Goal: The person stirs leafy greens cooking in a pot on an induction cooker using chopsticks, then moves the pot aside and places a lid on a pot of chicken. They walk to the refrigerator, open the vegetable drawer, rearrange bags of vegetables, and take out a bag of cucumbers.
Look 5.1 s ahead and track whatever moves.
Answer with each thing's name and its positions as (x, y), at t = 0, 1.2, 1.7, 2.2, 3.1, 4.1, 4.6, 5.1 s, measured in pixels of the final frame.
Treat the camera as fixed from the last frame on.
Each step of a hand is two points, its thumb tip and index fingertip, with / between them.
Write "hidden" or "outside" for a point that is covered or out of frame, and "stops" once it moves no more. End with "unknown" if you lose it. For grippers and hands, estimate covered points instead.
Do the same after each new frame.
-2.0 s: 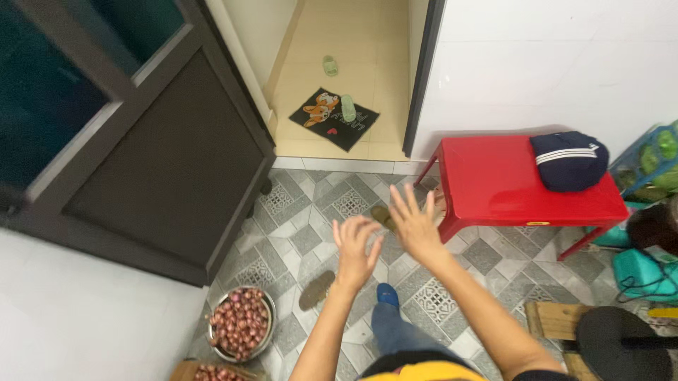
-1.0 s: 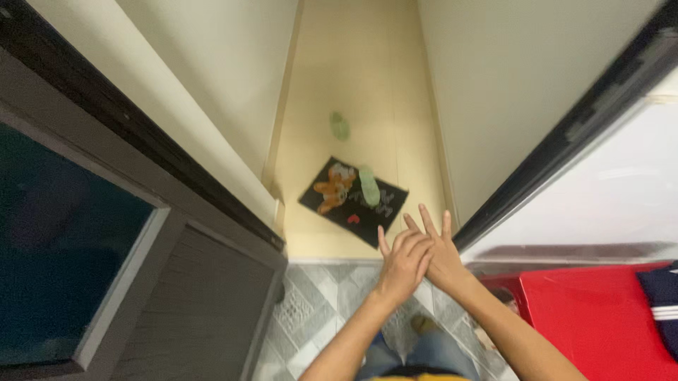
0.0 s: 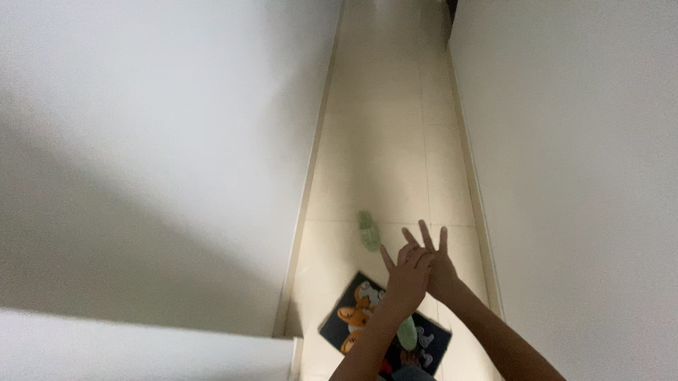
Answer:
left hand: (428, 269)/(431, 258) (405, 165)/(421, 154) (455, 174)/(463, 169) (595, 243)/(644, 254) (421, 258)/(422, 285) (344, 186)/(321, 193) (321, 197)/(308, 221) (299, 149)/(271, 142)
right hand: (405, 279)/(395, 248) (405, 171)/(415, 159) (453, 183)/(455, 177) (594, 247)/(625, 216) (433, 270)/(472, 284) (355, 220)/(376, 235) (330, 213)/(337, 231) (304, 152)/(293, 161)

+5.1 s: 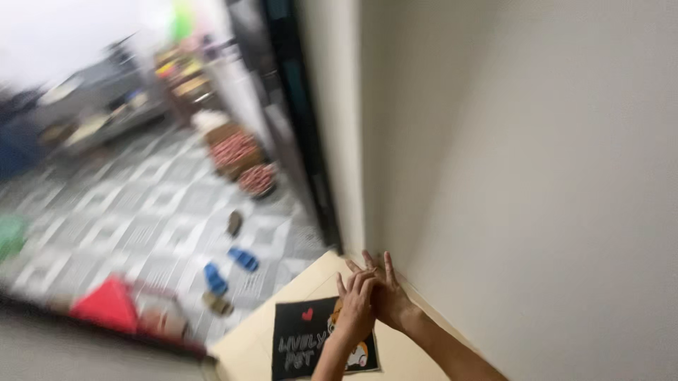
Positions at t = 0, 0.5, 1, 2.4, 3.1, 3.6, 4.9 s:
left hand: (368, 300)/(376, 275) outside unknown
right hand: (359, 300)/(339, 275) outside unknown

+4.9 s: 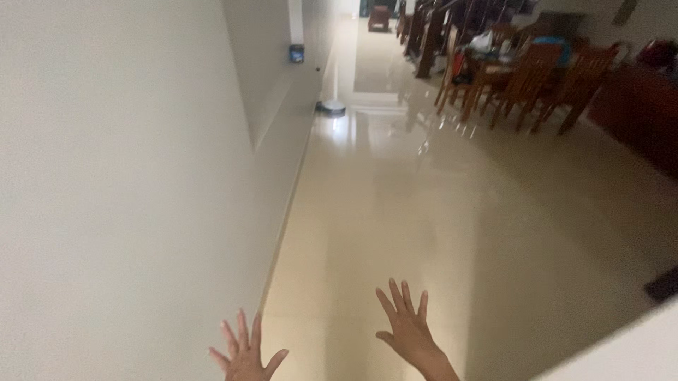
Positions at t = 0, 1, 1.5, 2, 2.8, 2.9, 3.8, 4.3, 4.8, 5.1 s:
left hand: (286, 350)/(255, 318) (316, 187)/(305, 173) (361, 118)/(353, 104) (340, 104)/(326, 95) (345, 61)/(340, 52) (343, 59)/(338, 50) (317, 40)/(309, 28) (346, 51)/(342, 39) (382, 56)/(378, 49) (392, 58)/(386, 52)
right hand: (380, 337)/(380, 290) (363, 171)/(364, 147) (384, 143)/(391, 134) (358, 93)/(361, 83) (357, 69)/(360, 62) (355, 66)/(357, 60) (341, 49)/(341, 43) (353, 47)/(353, 41) (387, 52)/(391, 46) (399, 52)/(403, 46)

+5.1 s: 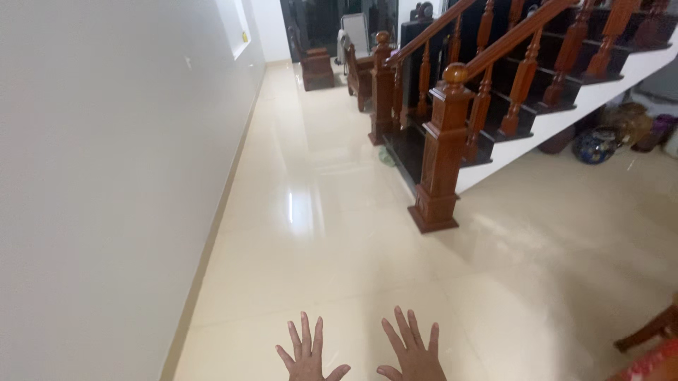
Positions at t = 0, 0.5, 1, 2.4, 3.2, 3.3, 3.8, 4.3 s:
left hand: (350, 366)/(318, 322) (430, 255)/(406, 216) (421, 215)/(421, 196) unknown
right hand: (373, 364)/(383, 315) (423, 268)/(431, 242) (462, 214)/(460, 200) (370, 285)/(350, 276) outside outside unknown

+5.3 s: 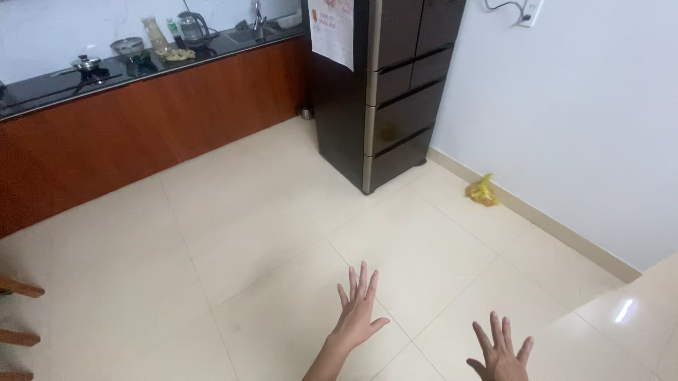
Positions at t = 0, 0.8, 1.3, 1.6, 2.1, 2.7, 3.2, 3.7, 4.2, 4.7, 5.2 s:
dark brown refrigerator vegetable drawer: (400, 160) (400, 160) (400, 160) (400, 160) (400, 160) (399, 155) (411, 153) (433, 156) (442, 155) stops
clear sliding tray with green and white handle: hidden hidden hidden hidden hidden hidden hidden (418, 136) (418, 136) (417, 144) (405, 151)
left hand: (389, 323)/(375, 271) (409, 181)/(393, 151) (408, 165)/(383, 153) (409, 167)/(388, 155) (402, 173)/(386, 163) (386, 175)/(376, 159) (391, 180)/(380, 170) (397, 178)/(386, 170) (405, 184)/(392, 179) stops
right hand: (467, 361)/(476, 323) (439, 185)/(433, 154) (426, 140)/(412, 122) (409, 146)/(396, 131) (407, 174)/(395, 163) (386, 168)/(382, 157) (408, 177)/(402, 169) (414, 167)/(409, 165) (417, 184)/(412, 185) (411, 186)/(407, 185) (399, 181)/(396, 182)

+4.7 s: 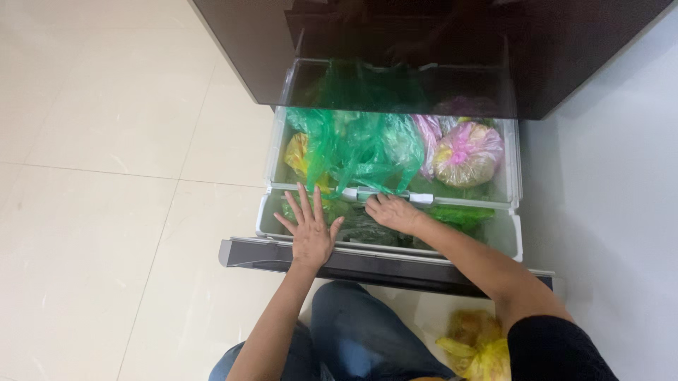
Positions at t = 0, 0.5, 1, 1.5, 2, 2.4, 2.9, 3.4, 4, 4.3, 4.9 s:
clear sliding tray with green and white handle: (392, 157) (397, 142) (396, 130) (403, 115) stops
clear plastic bag of dark greens: (366, 230) (366, 230) (366, 230) (365, 228) (377, 208) (420, 201) (449, 222) (460, 212) stops
left hand: (342, 218)/(314, 188) (346, 217)/(315, 187) (330, 210)/(300, 187) (317, 208)/(287, 188) (321, 197)/(291, 178) (323, 191)/(291, 175) (306, 190)/(277, 179) (292, 196)/(270, 185) (287, 203)/(267, 192) (286, 202)/(267, 192) (288, 197)/(267, 188)
right hand: (378, 213)/(373, 206) (385, 180)/(379, 178) (382, 165)/(379, 163) (368, 229)/(360, 214) (376, 191)/(372, 197) (428, 182)/(416, 186) (442, 230)/(441, 227) (315, 215)/(307, 206) (329, 213)/(329, 213) (308, 219)/(296, 202) (293, 208)/(289, 201)

